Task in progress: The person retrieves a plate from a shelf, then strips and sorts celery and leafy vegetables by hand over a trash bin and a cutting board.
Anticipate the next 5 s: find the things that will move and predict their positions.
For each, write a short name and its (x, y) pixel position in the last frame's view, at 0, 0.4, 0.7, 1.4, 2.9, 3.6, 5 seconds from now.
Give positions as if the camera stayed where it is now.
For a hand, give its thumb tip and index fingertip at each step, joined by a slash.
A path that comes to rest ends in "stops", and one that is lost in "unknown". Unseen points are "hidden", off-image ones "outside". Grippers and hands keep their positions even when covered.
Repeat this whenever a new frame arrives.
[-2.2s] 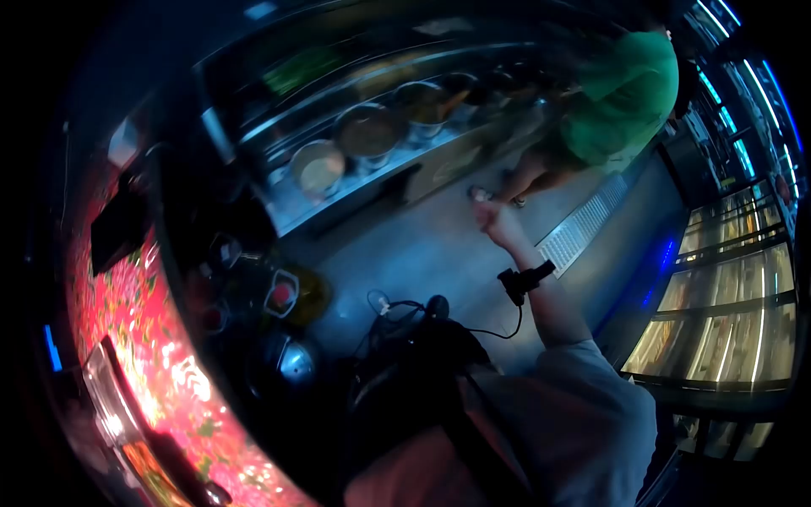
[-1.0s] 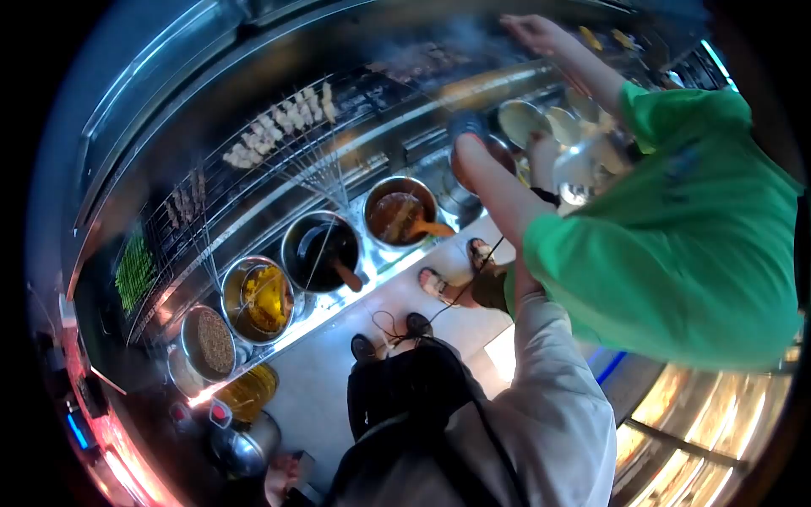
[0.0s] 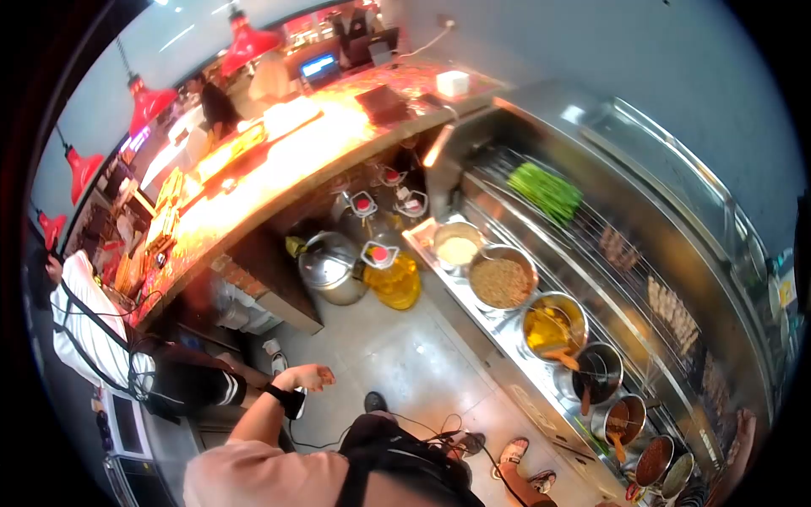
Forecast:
left hand: (334, 384)/(334, 383) (250, 351)/(250, 350) (226, 332)/(226, 333) (212, 296)/(212, 301) (204, 305)/(206, 311) (233, 341)/(236, 351) outside
right hand: (580, 482)/(579, 484) (372, 311)/(374, 319) (245, 157)/(252, 161) (239, 119)/(239, 119) (209, 127)/(209, 125) (217, 129)/(215, 128) unknown

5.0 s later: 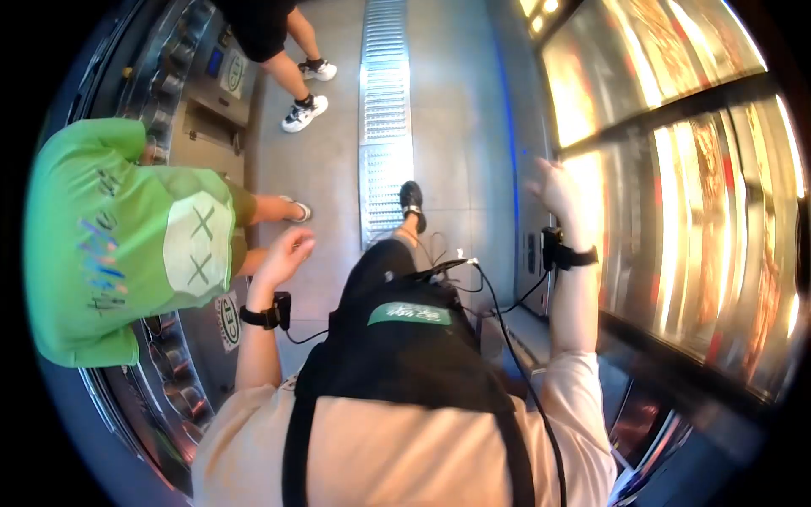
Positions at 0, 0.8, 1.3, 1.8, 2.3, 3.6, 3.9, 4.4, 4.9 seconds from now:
left hand: (312, 244)/(311, 237) outside outside outside outside unknown
right hand: (530, 179)/(528, 155) outside outside outside outside unknown

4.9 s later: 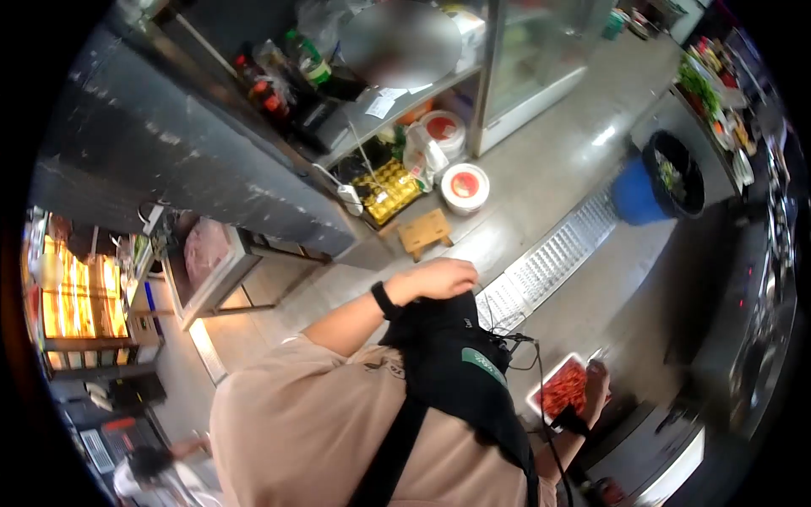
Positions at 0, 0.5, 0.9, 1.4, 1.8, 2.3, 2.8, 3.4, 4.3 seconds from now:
left hand: (469, 286)/(471, 281) (515, 116)/(515, 115) (608, 61)/(607, 60) (642, 30)/(645, 26) (664, 24)/(669, 23) (645, 2)/(648, 2) (661, 7)/(662, 9) (658, 2)/(658, 3) (703, 37)/(703, 39)
right hand: (588, 369)/(589, 361) (659, 238)/(657, 235) (678, 156)/(675, 154) (669, 55)/(666, 53) (665, 34)/(663, 32) (657, 12)/(655, 10) (677, 23)/(678, 23) (681, 16)/(682, 17) (705, 43)/(703, 44)

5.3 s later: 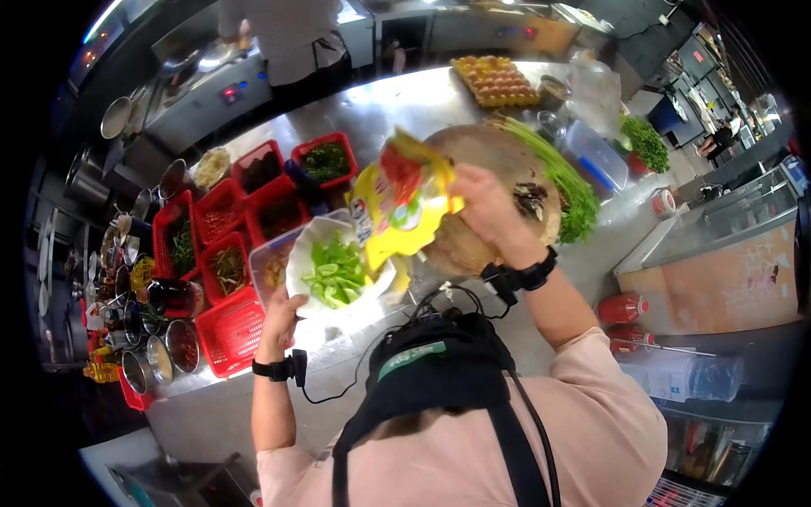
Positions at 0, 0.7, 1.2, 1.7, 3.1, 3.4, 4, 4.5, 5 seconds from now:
yellow seasoning packet: (403, 200) (567, 59) (508, 53) (494, 85) hidden hidden hidden hidden hidden
white scalloped dish of green peppers: (335, 269) (457, 98) (461, 96) (467, 95) hidden hidden hidden hidden hidden
left hand: (308, 296)/(310, 279) (444, 112)/(442, 109) (446, 112)/(442, 112) (483, 115)/(476, 112) (197, 503)/(197, 500) (152, 486)/(152, 482) (106, 469)/(105, 467) (75, 413)/(75, 410) (71, 396)/(71, 393)
right hand: (450, 190)/(444, 190) (573, 72)/(574, 74) (522, 80)/(522, 74) (533, 113)/(527, 112) (170, 482)/(167, 486) (140, 482)/(133, 481) (100, 446)/(96, 445) (69, 389)/(67, 386) unknown

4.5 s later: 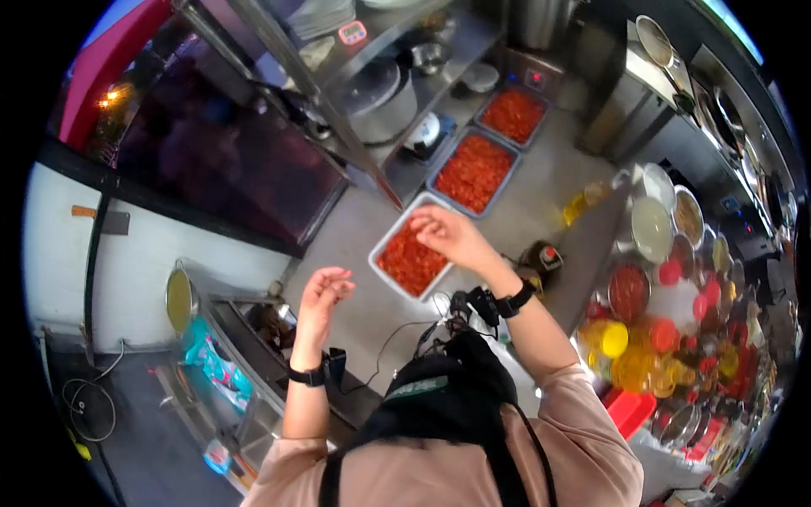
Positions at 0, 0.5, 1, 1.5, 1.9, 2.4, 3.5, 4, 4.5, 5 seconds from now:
white plate: hidden outside outside outside outside outside outside (476, 56) (520, 349) outside
left hand: (338, 284)/(340, 274) (326, 199)/(331, 191) (351, 142)/(354, 138) (378, 72)/(380, 70) outside outside/(368, 2) outside (425, 37)/(435, 38) (498, 305)/(518, 296) outside
right hand: (419, 237)/(412, 216) (373, 28)/(376, 16) (364, 28)/(362, 23) (363, 29)/(364, 28) (390, 2)/(395, 5) outside outside (534, 113)/(520, 114) (561, 438)/(548, 442) outside

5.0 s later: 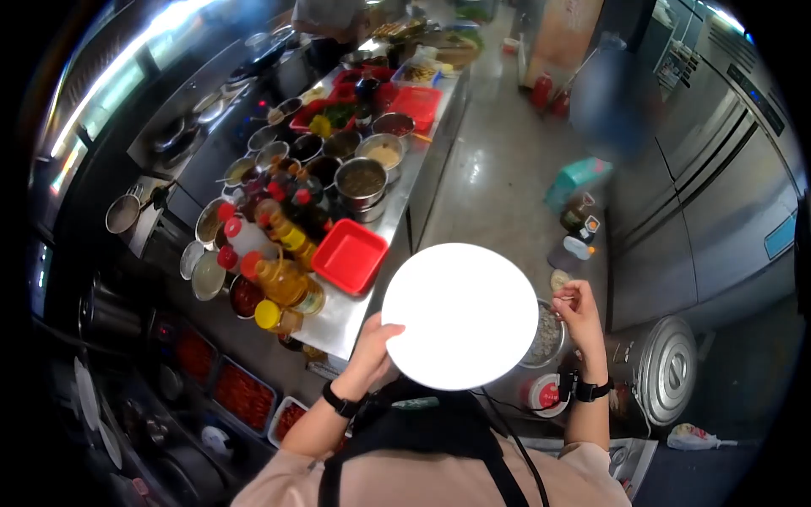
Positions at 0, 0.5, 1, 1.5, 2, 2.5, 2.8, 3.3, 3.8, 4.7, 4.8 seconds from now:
white plate: (459, 316) (517, 141) (557, 87) (506, 45) (436, 15) (390, 38) (385, 45) stops
left hand: (401, 328)/(408, 310) (490, 155)/(487, 149) (527, 73)/(530, 82) (491, 42)/(492, 45) (440, 19)/(442, 20) (397, 38)/(395, 39) (393, 45)/(390, 47) (422, 18)/(419, 21) (475, 36)/(470, 36) stops
right hand: (559, 294)/(559, 290) (558, 158)/(548, 160) (588, 104)/(586, 104) (524, 41)/(521, 45) (541, 44)/(539, 46) (513, 33)/(511, 34) (505, 30)/(503, 32) (490, 21)/(494, 23) (494, 30)/(489, 31) (478, 28)/(470, 24) (474, 32)/(465, 26)

